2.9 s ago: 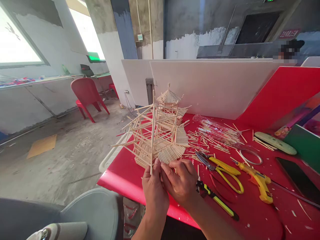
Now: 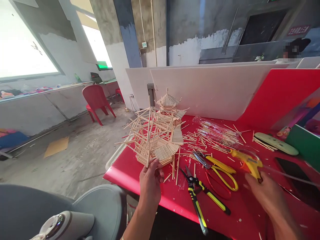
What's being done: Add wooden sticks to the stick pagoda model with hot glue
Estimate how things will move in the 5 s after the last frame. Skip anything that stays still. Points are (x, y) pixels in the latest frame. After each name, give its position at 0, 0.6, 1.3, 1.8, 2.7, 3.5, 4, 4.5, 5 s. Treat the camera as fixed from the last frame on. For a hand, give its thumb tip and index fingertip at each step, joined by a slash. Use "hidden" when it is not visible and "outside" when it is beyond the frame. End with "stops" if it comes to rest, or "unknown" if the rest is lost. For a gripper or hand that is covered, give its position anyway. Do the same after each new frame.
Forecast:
yellow hot glue gun: (249, 162) (181, 145) (171, 144) (167, 145) (166, 145) (173, 152) (182, 148) (183, 151) (183, 150)
left hand: (160, 159)/(157, 160) (160, 158)/(158, 161) (158, 161)/(159, 168) (156, 161)/(158, 168) (157, 161)/(158, 170) (157, 161)/(158, 168) (158, 159)/(158, 165) (159, 158)/(158, 163) (160, 159)/(159, 162)
right hand: (241, 170)/(247, 173) (177, 153)/(189, 143) (177, 151)/(179, 145) (175, 151)/(175, 145) (176, 151)/(175, 145) (182, 158)/(181, 153) (181, 157)/(186, 156) stops

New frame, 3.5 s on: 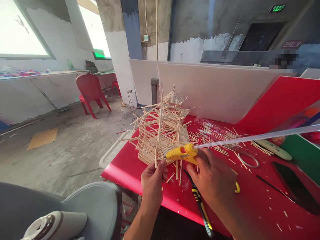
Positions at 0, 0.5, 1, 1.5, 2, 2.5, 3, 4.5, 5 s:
yellow hot glue gun: (184, 153) (194, 148) (194, 152) (194, 151) (193, 150) (186, 151) (184, 153) stops
left hand: (165, 160)/(165, 168) (167, 159)/(165, 165) (168, 158)/(165, 163) (168, 159)/(166, 162) (168, 158)/(165, 162) (166, 158)/(165, 162) (169, 160)/(166, 162) (170, 161)/(164, 157) (170, 161)/(165, 158)
right hand: (193, 159)/(192, 153) (192, 158)/(195, 156) (192, 160)/(193, 156) (192, 159)/(193, 157) (191, 159)/(192, 156) (186, 159)/(188, 154) (184, 161)/(187, 155) (185, 161)/(186, 157) (186, 161)/(187, 159)

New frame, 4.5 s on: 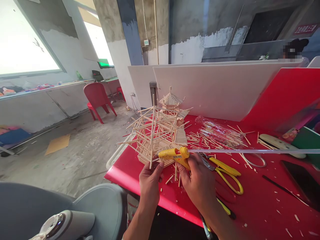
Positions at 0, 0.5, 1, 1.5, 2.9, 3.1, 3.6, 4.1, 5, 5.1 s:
yellow hot glue gun: (177, 155) (177, 155) (180, 153) (196, 156) (237, 160) (237, 165) stops
yellow utility knife: (225, 167) (225, 167) (225, 167) (225, 167) (216, 163) stops
left hand: (165, 162)/(160, 159) (165, 162)/(161, 159) (165, 165)/(160, 161) (172, 175)/(172, 175) (220, 184)/(222, 171) (195, 176)/(198, 177) (179, 180)/(177, 183) (183, 183)/(182, 186) (182, 201)/(186, 205) (181, 200)/(185, 205)
right hand: (180, 163)/(182, 158) (180, 162)/(182, 160) (182, 162)/(185, 156) (195, 166)/(197, 162) (235, 165)/(236, 166) (227, 171)/(225, 167) (188, 189)/(185, 184) (201, 178)/(198, 178) (194, 173)/(193, 179) (193, 172)/(193, 177)

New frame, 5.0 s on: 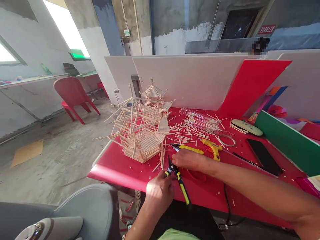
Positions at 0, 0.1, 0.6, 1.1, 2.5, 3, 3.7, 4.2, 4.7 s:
thin wooden stick: hidden hidden (178, 162) (156, 173) (145, 162) (147, 160) (147, 161) (147, 162) (159, 171)
left hand: (167, 186)/(171, 189) (166, 185)/(170, 189) (166, 173)/(171, 180) (152, 163)/(151, 167) (144, 155)/(144, 161) (145, 154)/(144, 157) (145, 154)/(145, 157) (146, 156)/(146, 158) (160, 168)/(159, 171)
right hand: (178, 160)/(177, 166) (177, 159)/(177, 164) (178, 159)/(169, 157) (159, 188)/(154, 168) (147, 168)/(149, 180) (149, 166)/(151, 178) (148, 166)/(151, 178) (148, 168)/(153, 181) (178, 183)/(173, 167)

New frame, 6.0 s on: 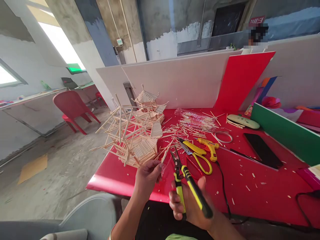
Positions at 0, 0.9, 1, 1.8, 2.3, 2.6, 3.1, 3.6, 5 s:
black and yellow-green snips: (182, 176) (176, 204) (175, 205) (181, 190) (182, 187) (180, 183) (182, 185) stops
thin wooden stick: (163, 159) (170, 181) (169, 181) (172, 171) (171, 170) (170, 166) (168, 170) (167, 171) (163, 168)
left hand: (165, 163)/(163, 168) (170, 183)/(169, 191) (167, 185)/(169, 193) (168, 175)/(172, 184) (171, 170)/(167, 180) (171, 166)/(165, 178) (168, 169)/(164, 183) (166, 171)/(164, 183) (164, 168)/(166, 173)
right hand: (198, 180)/(174, 190) outside/(169, 202) outside/(168, 201) (182, 224)/(178, 182) (190, 220)/(180, 178) (187, 213)/(178, 176) (189, 218)/(178, 178) (192, 217)/(183, 178) (188, 206)/(182, 186)

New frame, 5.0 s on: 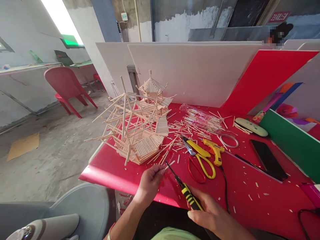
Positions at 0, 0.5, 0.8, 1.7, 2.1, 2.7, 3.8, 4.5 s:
black and yellow-green snips: (186, 191) (187, 194) (187, 194) (188, 193) (189, 187) hidden (192, 187) (191, 167)
right hand: (192, 213)/(183, 188) (192, 220)/(187, 211) (193, 220)/(187, 210) (197, 219)/(186, 210) (195, 205)/(189, 179) unknown

